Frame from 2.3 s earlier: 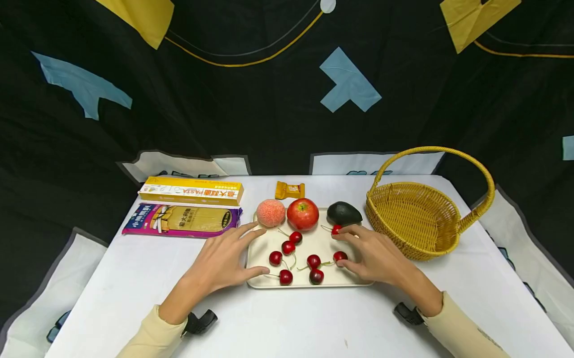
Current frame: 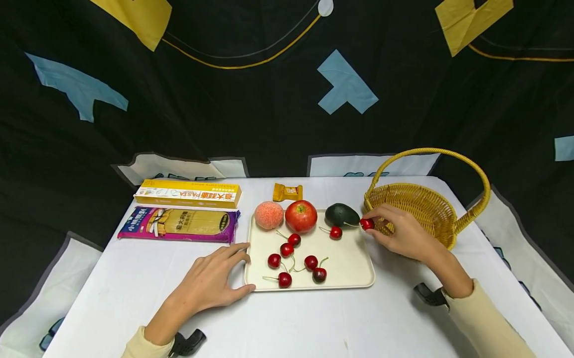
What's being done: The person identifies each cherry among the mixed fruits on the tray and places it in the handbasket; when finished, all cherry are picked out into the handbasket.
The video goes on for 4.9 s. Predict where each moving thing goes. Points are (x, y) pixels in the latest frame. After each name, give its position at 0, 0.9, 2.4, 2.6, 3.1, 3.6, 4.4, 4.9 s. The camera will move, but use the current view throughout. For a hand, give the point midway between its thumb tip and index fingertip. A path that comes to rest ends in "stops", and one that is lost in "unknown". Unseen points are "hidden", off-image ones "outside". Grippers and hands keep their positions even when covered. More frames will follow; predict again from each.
red cherry: (367, 224) (391, 211) (391, 207) stops
right hand: (358, 226) (383, 211) (381, 206) (382, 205) (384, 203) (371, 207) (341, 232) (331, 235)

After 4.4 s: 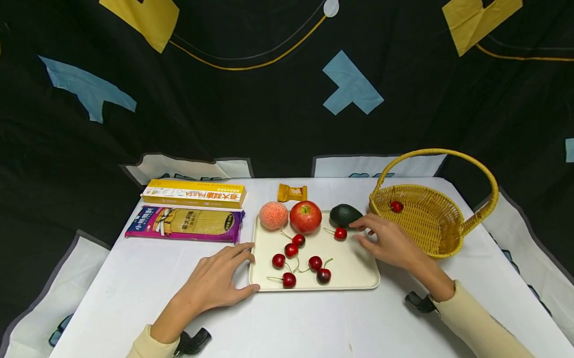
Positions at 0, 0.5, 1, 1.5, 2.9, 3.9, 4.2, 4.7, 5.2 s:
red cherry: (340, 234) (340, 234) (338, 234) (338, 239) (370, 216) (396, 212) stops
right hand: (346, 233) (335, 235) (331, 237) (329, 242) (362, 217) (388, 213) stops

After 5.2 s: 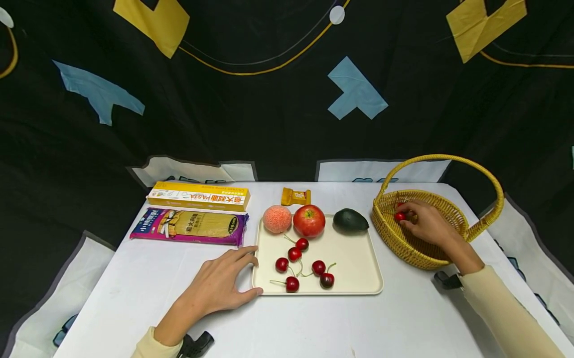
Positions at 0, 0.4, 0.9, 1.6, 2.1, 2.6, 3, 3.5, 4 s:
right hand: (390, 216) (389, 214) (378, 210) (351, 221) (329, 231) (315, 240) (305, 245) (298, 247) (296, 249)

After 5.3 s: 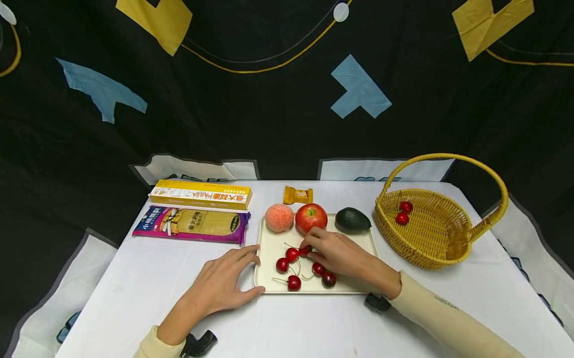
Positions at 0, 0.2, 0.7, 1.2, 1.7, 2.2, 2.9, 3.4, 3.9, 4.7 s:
red cherry: (305, 251) (306, 249) (314, 245) (329, 240) (351, 231) (371, 222) (393, 217) (400, 218) stops
right hand: (299, 253) (301, 253) (308, 249) (322, 244) (344, 234) (365, 224) (387, 220) (394, 218) stops

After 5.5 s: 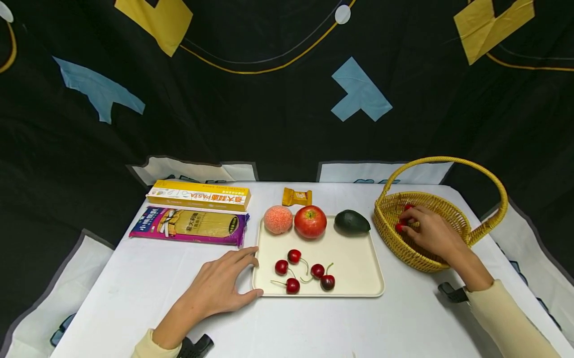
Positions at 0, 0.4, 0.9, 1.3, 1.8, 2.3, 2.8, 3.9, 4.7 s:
red cherry: (317, 271) (317, 271) (317, 271) (317, 271) (317, 271) (317, 271) (317, 271) (322, 260) (344, 243)
right hand: (393, 224) (389, 218) (372, 220) (355, 229) (333, 243) (318, 259) (311, 266) (315, 260) (337, 244)

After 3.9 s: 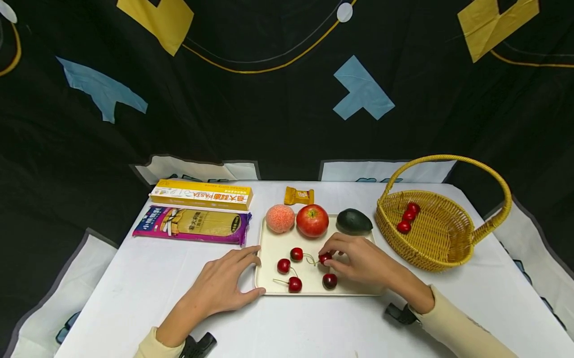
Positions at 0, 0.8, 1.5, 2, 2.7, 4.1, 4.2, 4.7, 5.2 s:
red cherry: (325, 259) (346, 242) (383, 226) (402, 218) (419, 214) (417, 221) stops
right hand: (317, 259) (339, 243) (375, 226) (394, 218) (409, 213) (406, 220) (406, 220) (404, 215) (392, 211)

